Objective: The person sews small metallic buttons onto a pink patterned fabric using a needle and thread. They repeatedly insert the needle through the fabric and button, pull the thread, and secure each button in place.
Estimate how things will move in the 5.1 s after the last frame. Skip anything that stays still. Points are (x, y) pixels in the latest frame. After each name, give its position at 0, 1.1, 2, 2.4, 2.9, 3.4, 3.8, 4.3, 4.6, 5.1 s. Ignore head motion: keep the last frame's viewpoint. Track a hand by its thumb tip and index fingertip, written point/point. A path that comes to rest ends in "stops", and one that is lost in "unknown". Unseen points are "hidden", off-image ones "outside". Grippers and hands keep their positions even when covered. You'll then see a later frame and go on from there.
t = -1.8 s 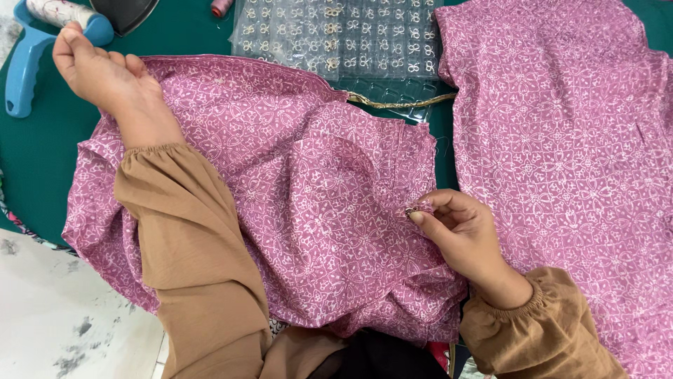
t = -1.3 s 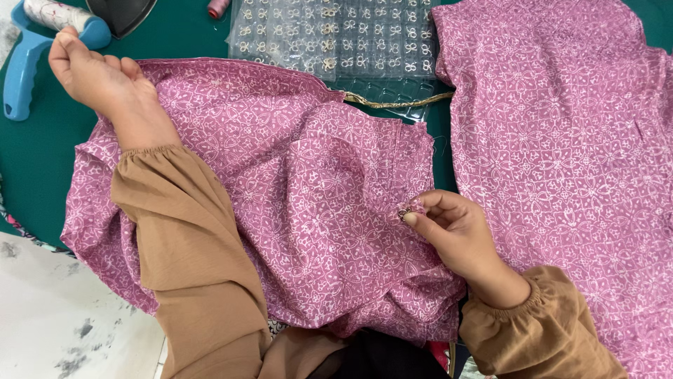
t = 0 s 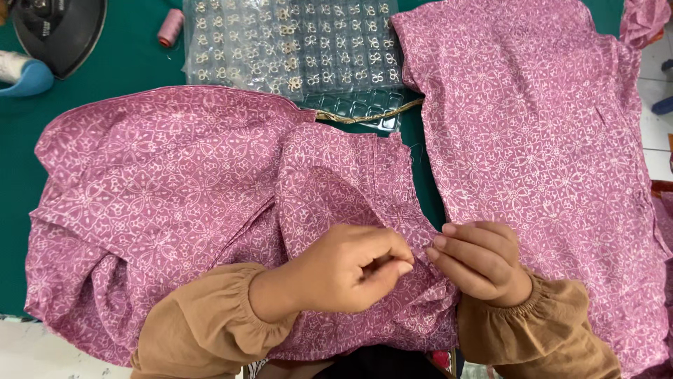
sewing needle with thread: (416, 259) (413, 264) (420, 254) (424, 253) (423, 253) (422, 264) (401, 263) (405, 236) (387, 219) (403, 251)
left hand: (407, 270)/(407, 263) (399, 274)/(408, 268) (406, 269)/(419, 256) (408, 269)/(422, 254) (411, 270)/(419, 257) (413, 267)/(392, 250) (395, 273)/(383, 253) (399, 237)/(395, 221) (379, 223)/(387, 217) (397, 250)/(395, 244)
right hand: (428, 249)/(433, 251) (424, 255)/(427, 266) (428, 256)/(431, 260) (432, 253)/(434, 259) (430, 253)/(433, 260) (419, 256)/(425, 262) (410, 242)/(412, 244) (389, 268)/(389, 279) (393, 263)/(396, 271) (396, 260)/(397, 266)

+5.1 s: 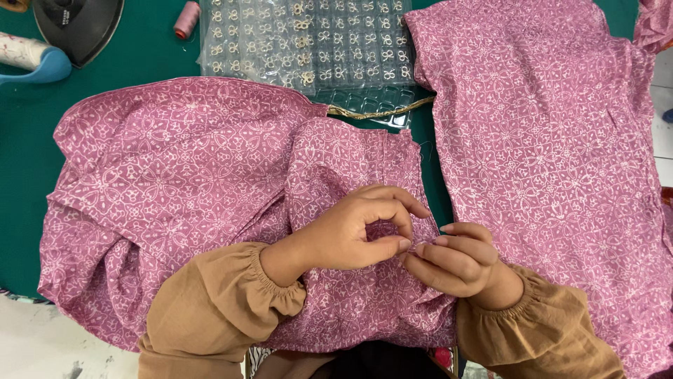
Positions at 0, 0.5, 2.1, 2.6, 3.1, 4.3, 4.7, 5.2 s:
pink patterned garment: (250, 207) (253, 224) (252, 240) (255, 240) (261, 230) (265, 194) stops
sewing needle with thread: (411, 246) (380, 204) hidden hidden hidden (401, 188) (407, 185) (413, 227)
left hand: (405, 245)/(403, 240) (371, 198)/(371, 204) unknown
right hand: (402, 256)/(403, 262) (414, 259)/(417, 260) (417, 282)/(422, 284) (417, 283)/(420, 288) (417, 225)/(415, 217) (426, 210)/(425, 200) (427, 210)/(427, 201) (423, 230)/(424, 228)

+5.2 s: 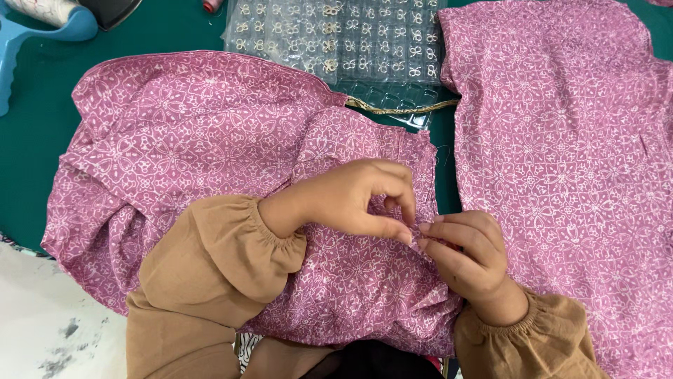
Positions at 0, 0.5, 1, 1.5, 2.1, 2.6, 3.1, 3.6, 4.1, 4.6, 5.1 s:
small metallic bow button: (424, 217) (422, 218) (424, 214) (413, 220) stops
sewing needle with thread: (413, 236) (419, 211) (421, 199) (415, 213) (412, 210) (393, 163) (394, 162) (409, 187) (410, 192) (411, 198) (411, 209)
left hand: (405, 236)/(405, 221) (411, 211)/(403, 203) (417, 200)/(410, 198) (408, 214)/(403, 207) (404, 209)/(396, 204) (391, 164)/(407, 158) (381, 167)/(392, 156) (392, 186)/(401, 182) (394, 192)/(404, 186) (393, 199)/(403, 191) (396, 210)/(405, 202)
right hand: (424, 239)/(425, 238) (428, 223)/(427, 215) (427, 220)/(427, 213) (416, 227)/(418, 213) (418, 227)/(416, 210) (423, 226)/(422, 215) stops

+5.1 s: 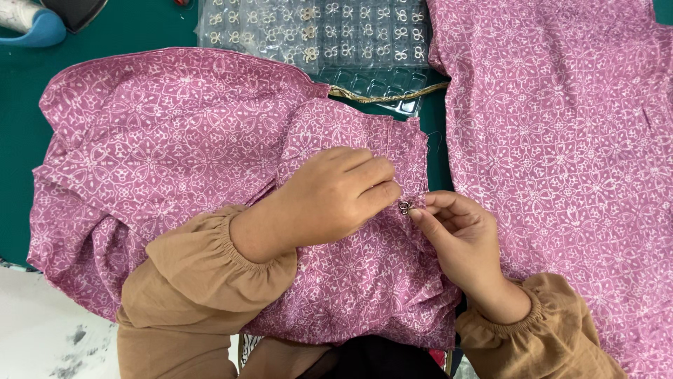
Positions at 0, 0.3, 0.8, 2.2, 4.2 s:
pink patterned garment: (248, 185) (247, 186) (246, 187) (249, 187) (234, 211)
small metallic bow button: (405, 206) (408, 210) (411, 212) (413, 195) (385, 175)
sewing needle with thread: (401, 198) (400, 218) (404, 220) (412, 199) outside
left hand: (385, 201)/(393, 191) (387, 226)/(390, 221) (391, 231)/(394, 224) (407, 206)/(397, 191) (384, 182)/(373, 176)
right hand: (419, 214)/(419, 200) (419, 213)/(417, 203) (421, 213)/(417, 204) (424, 204)/(424, 194) outside

